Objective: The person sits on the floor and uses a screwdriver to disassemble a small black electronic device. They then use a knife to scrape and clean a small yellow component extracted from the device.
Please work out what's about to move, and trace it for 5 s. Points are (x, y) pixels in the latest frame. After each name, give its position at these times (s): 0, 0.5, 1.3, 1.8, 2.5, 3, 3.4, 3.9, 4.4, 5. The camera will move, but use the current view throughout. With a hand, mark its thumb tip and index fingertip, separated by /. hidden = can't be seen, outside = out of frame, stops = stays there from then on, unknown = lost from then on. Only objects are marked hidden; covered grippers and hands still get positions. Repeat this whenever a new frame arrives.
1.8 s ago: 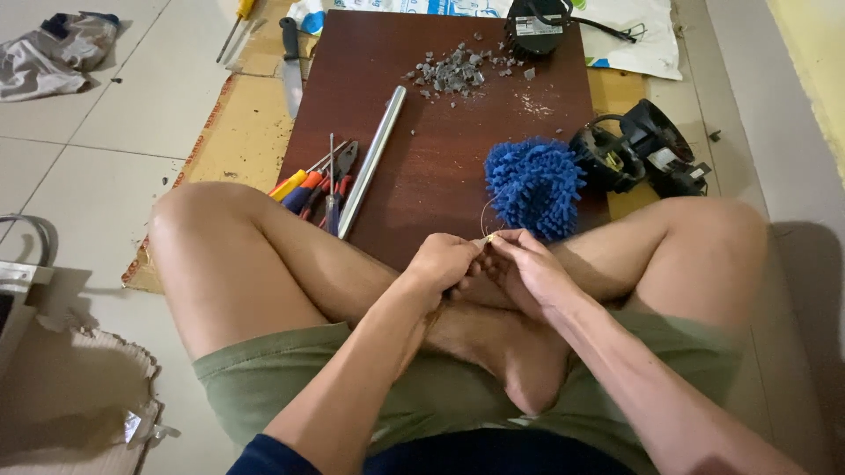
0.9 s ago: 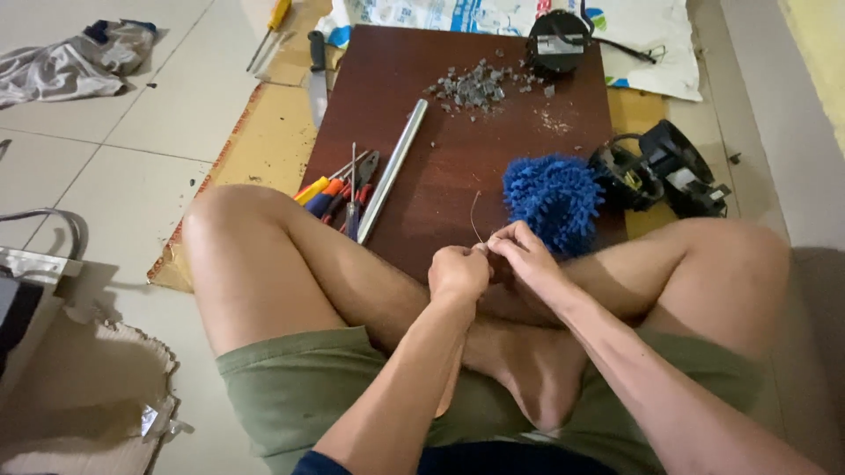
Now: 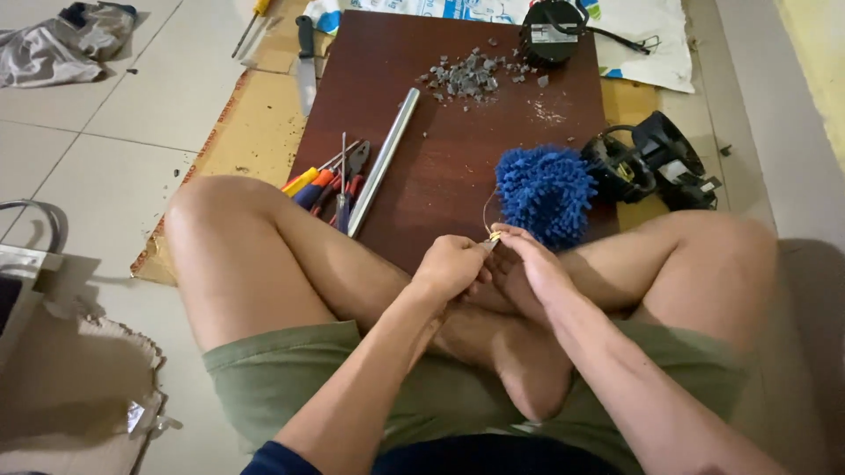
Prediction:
wooden-handled knife: (440, 309) (448, 305) (443, 304) (440, 304) (439, 312) (446, 297) (433, 240) (420, 278) stops
small yellow wire coil component: (495, 236) (499, 239) (491, 261) (498, 244) (490, 239) (486, 243) (517, 234) (509, 239) (508, 239) (502, 239)
left hand: (487, 251)/(492, 269) (485, 248)/(492, 267) (441, 216)/(455, 233) (487, 249)/(488, 267) (477, 243)/(482, 264) (444, 225)/(457, 238) (463, 214)/(453, 223) (502, 253)/(504, 238) (497, 250)/(504, 231) (485, 238)/(494, 226)
right hand: (496, 235)/(492, 225) (501, 237)/(494, 229) (490, 262)/(477, 262) (498, 240)/(495, 237) (474, 237)/(479, 244) (488, 241)/(486, 243) (521, 224)/(514, 238) (517, 229)/(517, 243) (516, 230)/(516, 245) (508, 233)/(512, 244)

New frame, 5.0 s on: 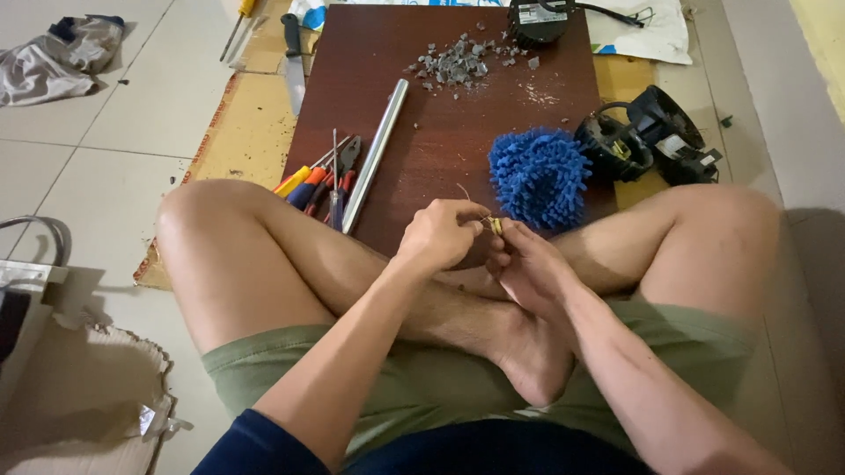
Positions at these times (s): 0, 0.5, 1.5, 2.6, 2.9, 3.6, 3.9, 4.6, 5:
wooden-handled knife: (412, 270) (416, 269) (424, 265) (412, 282) (409, 285) (418, 286) (420, 287) (423, 284) (424, 273)
small yellow wire coil component: (495, 226) (488, 222) (490, 230) (517, 236) (501, 234) (492, 229) (491, 230) hidden hidden
yellow tape strip: hidden hidden (470, 213) (459, 202) (466, 209) (473, 222) (465, 232) (467, 220) (420, 178)
left hand: (477, 226)/(486, 213) (477, 225)/(485, 211) (451, 220)/(454, 206) (435, 203)/(433, 198) (441, 205)/(443, 206) (479, 230)/(475, 225) (477, 237)/(474, 228) (461, 225)/(456, 223) (423, 197)/(421, 201)
right hand: (501, 219)/(505, 230) (484, 225)/(491, 232) (497, 232)/(497, 220) (524, 200)/(513, 221) (485, 211)/(493, 223) (496, 221)/(492, 226) (479, 223)/(485, 239) (502, 208)/(506, 223) (521, 194)/(520, 210)

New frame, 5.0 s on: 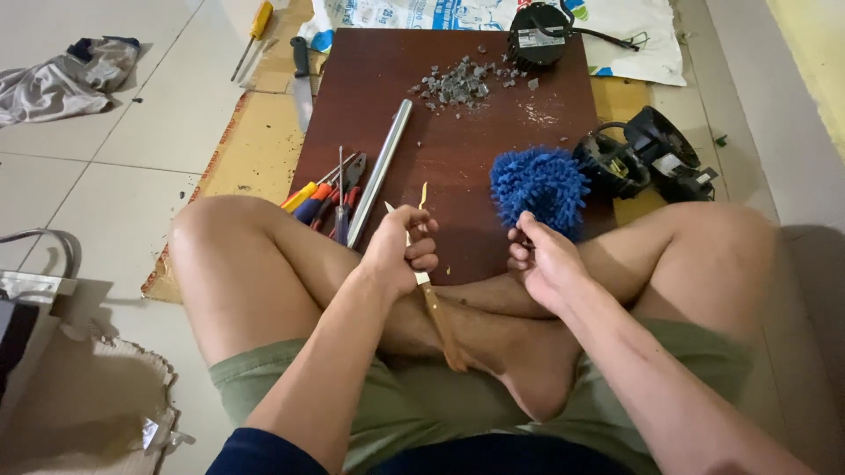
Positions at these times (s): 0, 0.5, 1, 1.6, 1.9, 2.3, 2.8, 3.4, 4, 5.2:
wooden-handled knife: (426, 288) (425, 292) (426, 295) (425, 306) stops
yellow tape strip: (424, 195) (479, 195) stops
left hand: (426, 214)/(425, 218) (440, 217)/(435, 225) (440, 209)/(434, 233) (494, 251)/(483, 238) (480, 247)/(473, 242) (485, 253)/(472, 250) (478, 254)/(475, 247) (470, 245)/(464, 245) (470, 236)/(469, 233) (482, 250)/(477, 243)
right hand: (522, 212)/(521, 227) (677, 148)/(683, 144) (617, 186)/(611, 156) (489, 243)/(486, 232) (486, 253)/(482, 247) (484, 246)/(480, 245) (522, 222)/(521, 229) (659, 152)/(653, 151) (500, 221)/(501, 215) (490, 259)/(482, 264)

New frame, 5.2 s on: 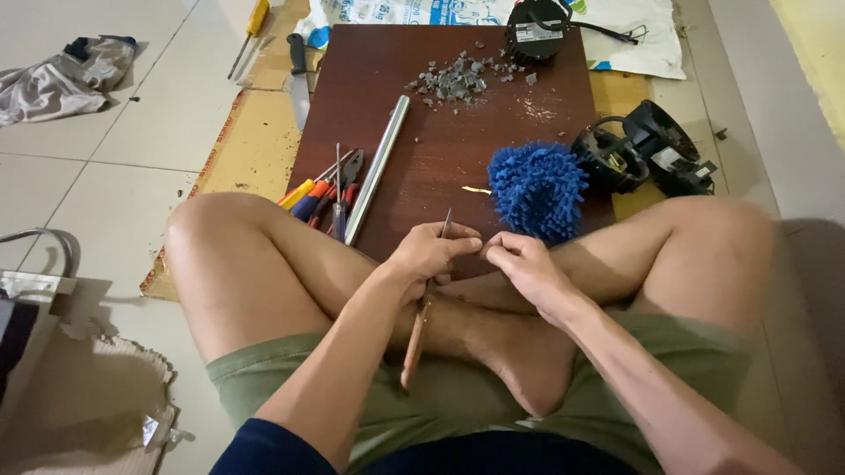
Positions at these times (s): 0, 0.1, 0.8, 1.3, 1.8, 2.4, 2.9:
small yellow wire coil component: (478, 244) (475, 240) (459, 236) (453, 234) (461, 242) (453, 237) (445, 227)
left hand: (479, 245)/(475, 238) (478, 241)/(473, 238) (457, 229)/(455, 231) (454, 227)/(443, 229) (468, 237)/(464, 232) (453, 231)/(455, 231) (440, 225)/(440, 226)
right hand: (488, 254)/(480, 259) (489, 257)/(483, 262) (479, 266)/(477, 270) (501, 245)/(495, 248) (474, 251)/(481, 216) (464, 257)/(471, 259) (477, 253)/(500, 267)

